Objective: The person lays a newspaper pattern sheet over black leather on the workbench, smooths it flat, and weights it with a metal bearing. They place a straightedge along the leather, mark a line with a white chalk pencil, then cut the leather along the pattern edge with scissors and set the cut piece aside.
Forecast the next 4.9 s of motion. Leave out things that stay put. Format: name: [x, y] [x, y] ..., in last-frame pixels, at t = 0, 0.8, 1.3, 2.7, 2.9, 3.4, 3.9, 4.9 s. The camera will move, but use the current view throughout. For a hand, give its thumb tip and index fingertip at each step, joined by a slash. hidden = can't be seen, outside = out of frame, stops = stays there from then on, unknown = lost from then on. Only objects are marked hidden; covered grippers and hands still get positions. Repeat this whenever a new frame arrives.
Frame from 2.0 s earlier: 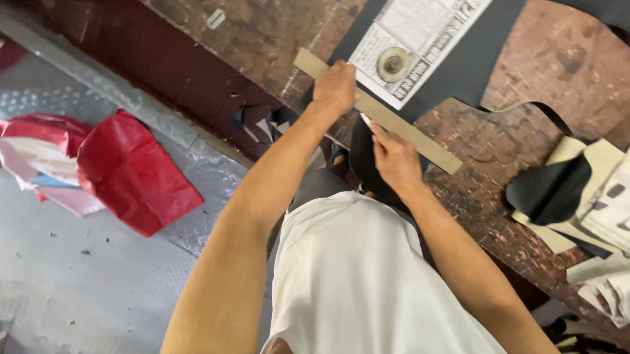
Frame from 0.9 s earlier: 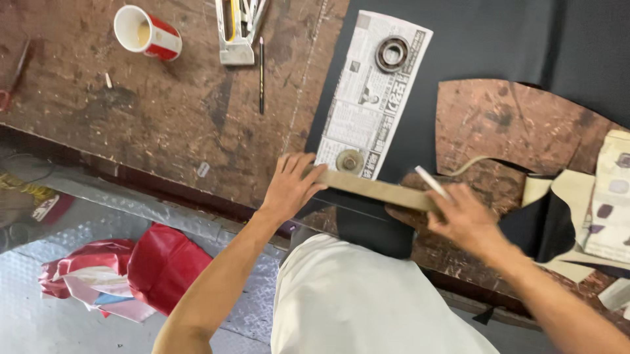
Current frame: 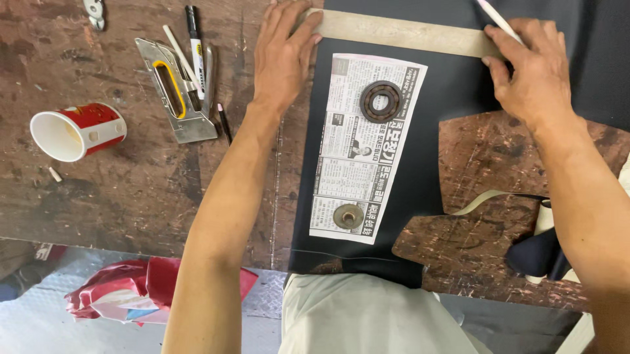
beige straightedge strip: [408, 35] [407, 33] [411, 34] [426, 37] [414, 34] [404, 34] [405, 32] [408, 29]
white chalk pencil: [500, 22] [497, 21] [508, 12] [565, 5] [518, 22] [516, 39] [497, 29] [511, 15]
left hand: [316, 36]/[317, 14] [309, 42]/[328, 20] stops
right hand: [492, 64]/[492, 40] [489, 63]/[489, 37] [498, 51]/[493, 30] [555, 40]/[542, 22] [502, 72]/[511, 40] [496, 75]/[505, 48] [504, 42]/[496, 27] [501, 61]/[502, 36]

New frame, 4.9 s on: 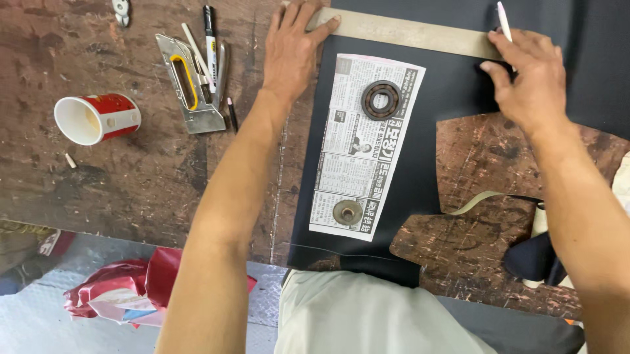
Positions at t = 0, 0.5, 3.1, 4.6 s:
white chalk pencil: [505, 24] [507, 24] outside hidden
left hand: [317, 44]/[336, 20] [319, 46]/[329, 27] [352, 36]/[361, 9] [375, 267]/[355, 258]
right hand: [496, 65]/[496, 41] [496, 57]/[493, 32] [628, 160]/outside unknown

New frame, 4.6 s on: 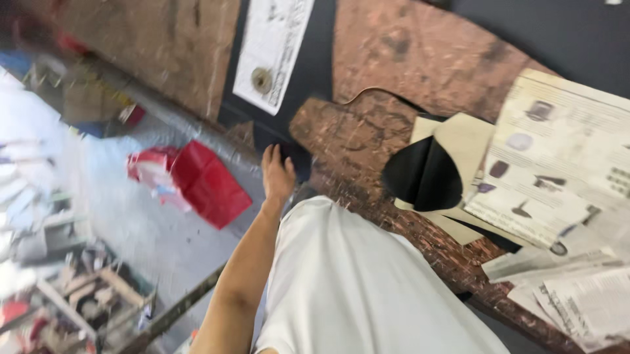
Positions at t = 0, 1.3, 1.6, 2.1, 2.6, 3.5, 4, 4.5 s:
large black scissors with red-trimmed handle: hidden hidden [382, 206] [357, 179] [351, 173] [338, 166] [324, 157] [309, 149]
left hand: [288, 158]/[275, 143] [280, 158]/[277, 156] [296, 169]/[288, 161] [301, 174]/[290, 163] [303, 175]/[291, 162] [304, 176]/[292, 161] [308, 178]/[296, 159] [308, 177]/[297, 159]

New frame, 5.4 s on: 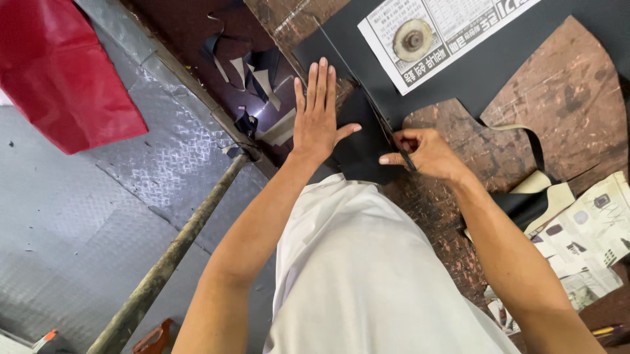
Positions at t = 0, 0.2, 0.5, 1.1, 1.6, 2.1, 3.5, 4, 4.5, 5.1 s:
large black scissors with red-trimmed handle: [388, 131] [385, 127] [382, 120] [374, 104] [366, 91] [399, 101] [332, 149] [333, 148] [341, 141] [354, 131]
black leather offcut: [356, 133] [356, 132] [354, 127] [358, 128] [356, 130] [273, 84] hidden hidden hidden hidden
left hand: [361, 128]/[328, 67] [361, 130]/[328, 69] [360, 130]/[328, 69] [362, 132]/[330, 69] [359, 129]/[330, 68] [267, 80]/[224, 43] [380, 93]/[446, 55] stops
right hand: [383, 161]/[391, 148] [382, 160]/[391, 147] [376, 149]/[385, 136] [369, 136]/[376, 122] [359, 125]/[372, 116] [385, 143]/[396, 133] [305, 147]/[316, 149] [305, 145]/[318, 149] [311, 140]/[320, 146] [323, 128]/[333, 135]

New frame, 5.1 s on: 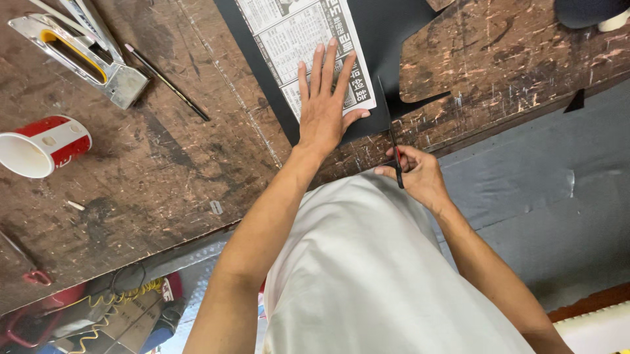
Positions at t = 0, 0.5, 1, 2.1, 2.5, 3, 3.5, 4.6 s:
large black scissors with red-trimmed handle: [393, 140] [390, 125] [388, 110] [379, 76] [373, 55] [368, 34] [362, 15] outside
right hand: [379, 172]/[389, 159] [377, 161]/[387, 148] [376, 150]/[384, 133] [367, 116]/[374, 105] [361, 100]/[372, 90] [354, 80]/[366, 71] [346, 58]/[358, 53] [334, 21]/[345, 17]

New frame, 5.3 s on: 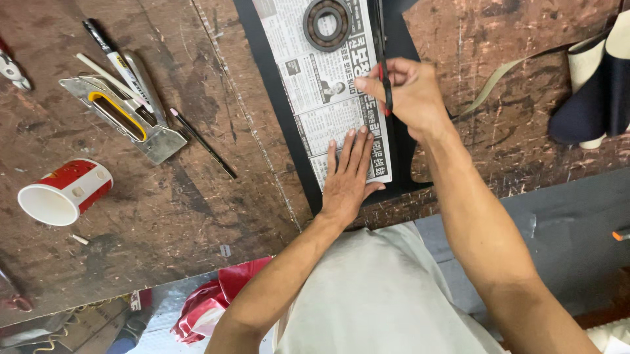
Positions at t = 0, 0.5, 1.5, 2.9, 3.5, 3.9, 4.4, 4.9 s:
large black scissors with red-trimmed handle: [381, 54] [380, 35] [386, 60] [361, 243] [342, 238] [342, 240] [340, 238] [336, 231]
left hand: [383, 191]/[370, 137] [383, 190]/[369, 136] [379, 185]/[364, 133] [308, 208]/[310, 207] [318, 202]/[317, 204] stops
right hand: [360, 86]/[369, 81] [357, 64]/[367, 61] [365, 68]/[374, 74] [361, 276]/[361, 263] [333, 269]/[339, 255] [331, 269]/[340, 256] [329, 268]/[339, 257] [325, 260]/[335, 250]

